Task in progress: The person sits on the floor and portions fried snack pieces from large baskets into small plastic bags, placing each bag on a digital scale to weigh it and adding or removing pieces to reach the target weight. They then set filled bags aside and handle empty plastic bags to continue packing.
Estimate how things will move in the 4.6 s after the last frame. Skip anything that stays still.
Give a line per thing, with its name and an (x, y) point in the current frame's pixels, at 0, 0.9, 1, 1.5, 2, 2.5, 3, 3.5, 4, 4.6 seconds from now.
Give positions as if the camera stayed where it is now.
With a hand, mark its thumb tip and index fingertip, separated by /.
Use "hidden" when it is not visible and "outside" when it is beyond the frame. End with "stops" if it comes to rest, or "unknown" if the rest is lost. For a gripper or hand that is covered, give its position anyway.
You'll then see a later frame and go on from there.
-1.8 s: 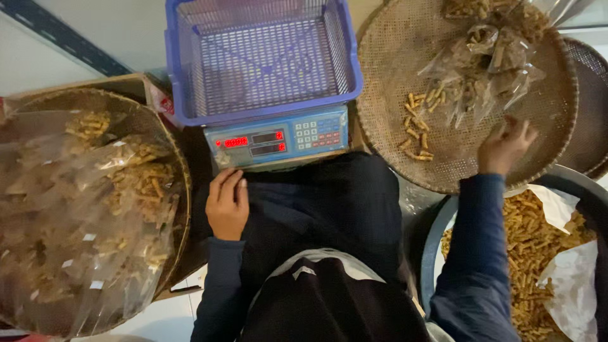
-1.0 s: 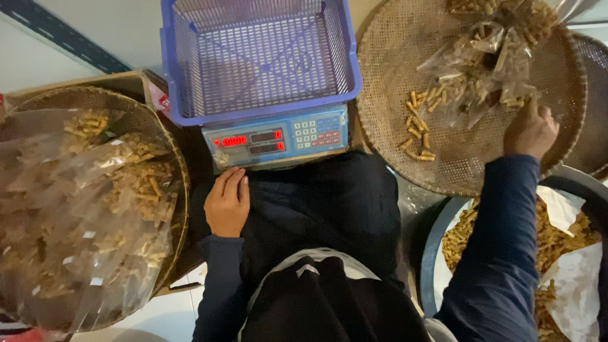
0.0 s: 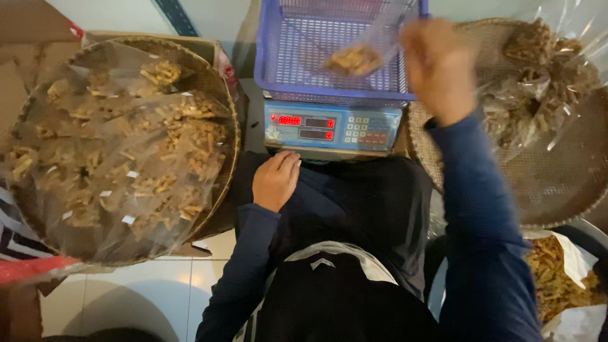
clear plastic bag of fried snacks: (355, 59) (340, 69) (340, 69) (340, 69) (340, 69) (340, 69) (340, 69) (348, 69) (346, 67) (333, 69)
small handful of fried snack sticks: hidden hidden hidden hidden hidden hidden (540, 300) (434, 56) (356, 35) hidden
left hand: (298, 162)/(296, 156) (298, 158)/(295, 151) (298, 158)/(296, 153) (303, 162)/(300, 156) (302, 162)/(298, 156) (301, 163)/(298, 157) (292, 122)/(292, 115) (344, 53)/(349, 40) (337, 54)/(341, 36) (285, 86)/(287, 69)
right hand: (416, 48)/(411, 43) (546, 210)/(579, 217) (548, 249)/(575, 266) (456, 252)/(470, 264) (448, 257)/(459, 265) (449, 263)/(457, 269) (544, 275)/(556, 282) (429, 68)/(444, 56) (363, 52)/(358, 47) (441, 111)/(439, 107)

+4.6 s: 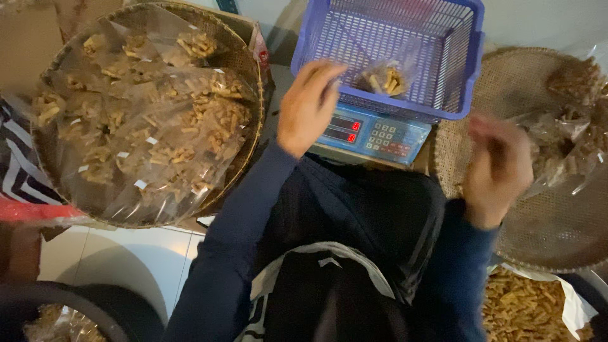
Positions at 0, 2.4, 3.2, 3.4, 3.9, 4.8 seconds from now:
left hand: (334, 87)/(340, 71) outside (56, 27)/outside (228, 122)/(228, 102) (337, 155)/(340, 145) (351, 156)/(352, 146)
right hand: (483, 139)/(483, 135) (454, 174)/(457, 170) (450, 179)/(458, 174) (483, 183)/(494, 179) (600, 210)/(604, 202) outside

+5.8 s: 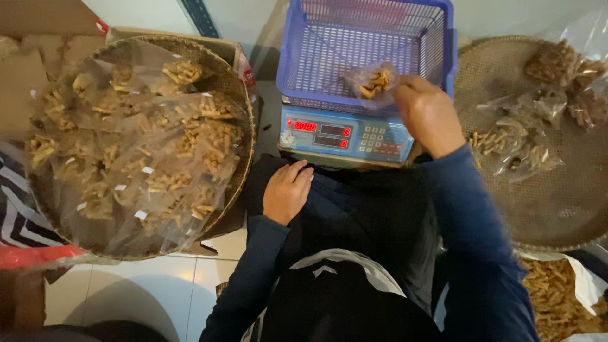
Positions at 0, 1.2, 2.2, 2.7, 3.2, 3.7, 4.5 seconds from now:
clear plastic bag of fried snacks: (375, 83) (374, 85) (360, 53) (321, 143) (328, 152) (328, 152) (335, 163)
left hand: (310, 177)/(310, 169) (318, 178)/(317, 170) (364, 170)/(374, 149) (306, 151)/(319, 133) (317, 159)/(326, 144) (311, 158)/(322, 145) (308, 159)/(337, 151)
right hand: (402, 96)/(396, 93) (537, 278)/(571, 291) (417, 55)/(419, 57) (399, 165)/(387, 159) (371, 181)/(367, 151) (391, 176)/(382, 162) (422, 199)/(415, 184)

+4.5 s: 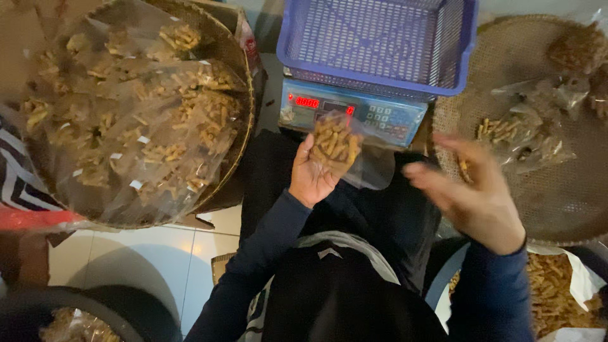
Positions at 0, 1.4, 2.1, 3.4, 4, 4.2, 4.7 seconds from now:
clear plastic bag of fried snacks: (338, 143) (380, 57) (379, 57) hidden outside (120, 19) (120, 19)
left hand: (309, 136)/(341, 128) (331, 157)/(349, 161) (335, 159)/(350, 162) unknown
right hand: (426, 184)/(420, 167) (416, 68)/(410, 66) (507, 146)/(528, 130) (477, 177)/(480, 176) (477, 180)/(479, 182) (478, 183)/(478, 186) (468, 188)/(474, 184)

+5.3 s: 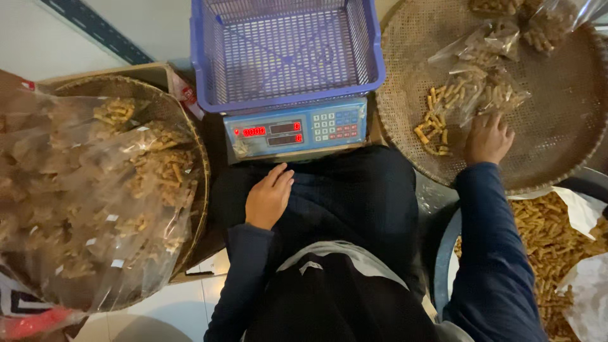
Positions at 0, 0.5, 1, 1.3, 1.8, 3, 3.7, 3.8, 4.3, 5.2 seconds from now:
clear plastic bag of fried snacks with white label: (500, 94) (502, 107) (427, 21) (308, 31) (303, 66) (304, 64) (292, 42) (282, 48) (288, 135) (297, 147)
left hand: (292, 181)/(290, 171) (293, 182)/(292, 172) (297, 182)/(294, 173) (295, 183)/(292, 174) (300, 182)/(298, 174) (300, 184)/(298, 176) (337, 181)/(346, 163) (321, 164)/(336, 138) (271, 150)/(287, 132) (278, 157)/(289, 143)
right hand: (476, 120)/(483, 114) (550, 95)/(545, 96) outside outside (338, 76)/(321, 69) (430, 105)/(439, 83) (308, 19)/(308, 17) (318, 33)/(321, 36) (348, 162)/(345, 161) (344, 165)/(339, 154)

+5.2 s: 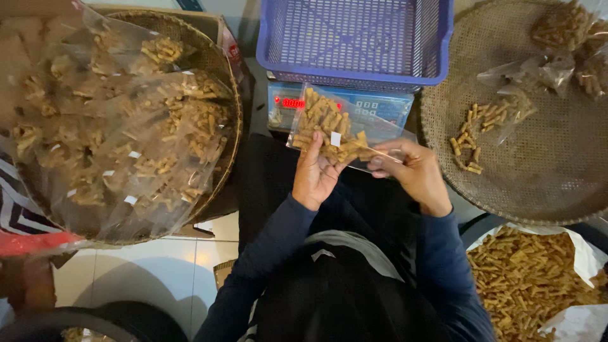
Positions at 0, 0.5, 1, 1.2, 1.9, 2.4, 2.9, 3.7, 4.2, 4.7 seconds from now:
clear plastic bag of fried snacks with white label: (331, 131) (322, 131) (333, 141) (336, 147) (354, 21) (353, 49) (352, 52) (354, 50) outside hidden
pinch of fried snack sticks: (372, 155) (468, 140) hidden hidden hidden hidden hidden hidden hidden hidden
left hand: (315, 134)/(327, 124) (302, 132)/(324, 125) (308, 135)/(331, 128) (314, 137)/(337, 135) (308, 159)/(329, 164) (316, 161)/(332, 165) (319, 164)/(333, 167) (356, 58)/(343, 34) outside unknown
right hand: (380, 158)/(376, 147) (467, 146)/(469, 138) (428, 174)/(425, 163) (402, 181)/(378, 164) (410, 12)/(415, 10) (384, 67)/(378, 59) (427, 116)/(435, 90) (398, 150)/(404, 140) (401, 150)/(403, 142) (404, 147)/(406, 140)

